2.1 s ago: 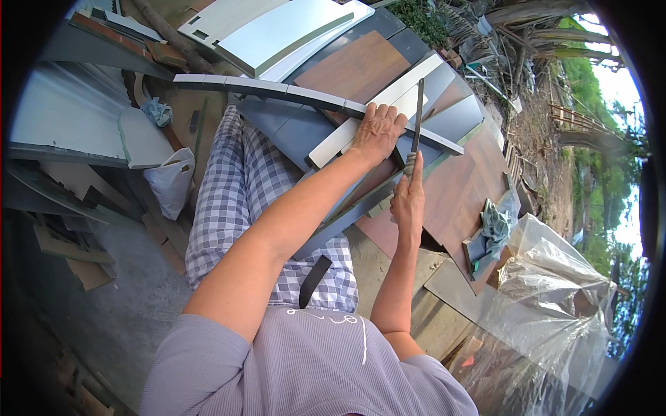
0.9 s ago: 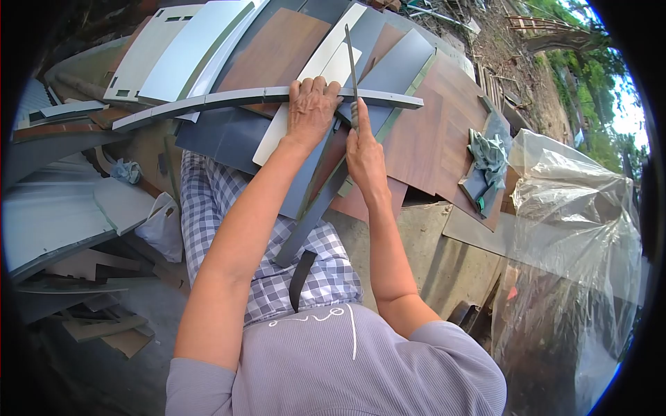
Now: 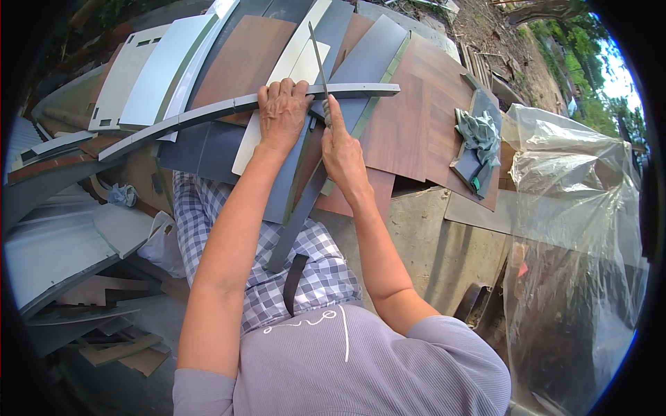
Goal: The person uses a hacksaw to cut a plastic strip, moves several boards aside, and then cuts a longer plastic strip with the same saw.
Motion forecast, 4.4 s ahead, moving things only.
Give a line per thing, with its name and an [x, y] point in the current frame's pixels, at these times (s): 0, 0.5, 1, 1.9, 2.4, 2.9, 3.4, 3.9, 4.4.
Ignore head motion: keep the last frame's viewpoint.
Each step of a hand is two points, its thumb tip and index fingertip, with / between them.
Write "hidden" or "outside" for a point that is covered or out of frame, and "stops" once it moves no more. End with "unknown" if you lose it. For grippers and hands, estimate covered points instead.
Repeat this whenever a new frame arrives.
hacksaw blade with cloth-wrapped handle: [325, 88] [323, 105] [323, 117] [319, 102] [324, 126] [315, 88] [313, 86] [323, 125] [315, 96]
right hand: [328, 135]/[336, 101] [330, 155]/[336, 116] [330, 171]/[336, 134] [324, 148]/[330, 112] [329, 182]/[337, 143] [321, 139]/[328, 101] [320, 129]/[326, 92] [330, 179]/[337, 138] [320, 145]/[328, 107]

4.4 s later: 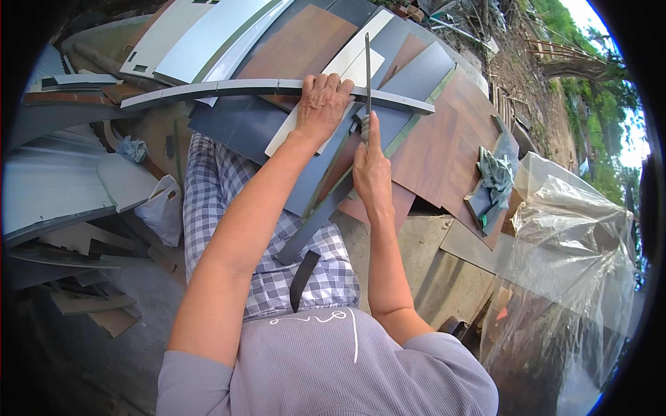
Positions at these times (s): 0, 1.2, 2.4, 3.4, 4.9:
hacksaw blade with cloth-wrapped handle: [368, 102] [368, 112] [366, 148] [372, 118] [432, 146]
long gray strip with white edge: [279, 86] [271, 88] [267, 88] [258, 91] [288, 86]
left hand: [348, 99]/[349, 87] [348, 98]/[346, 87] [348, 98]/[346, 88] [339, 92]/[343, 87] [220, 129]/[200, 98]
right hand: [362, 149]/[378, 116] [362, 156]/[378, 126] [359, 198]/[374, 163] [369, 166]/[384, 138] [339, 217]/[327, 178]

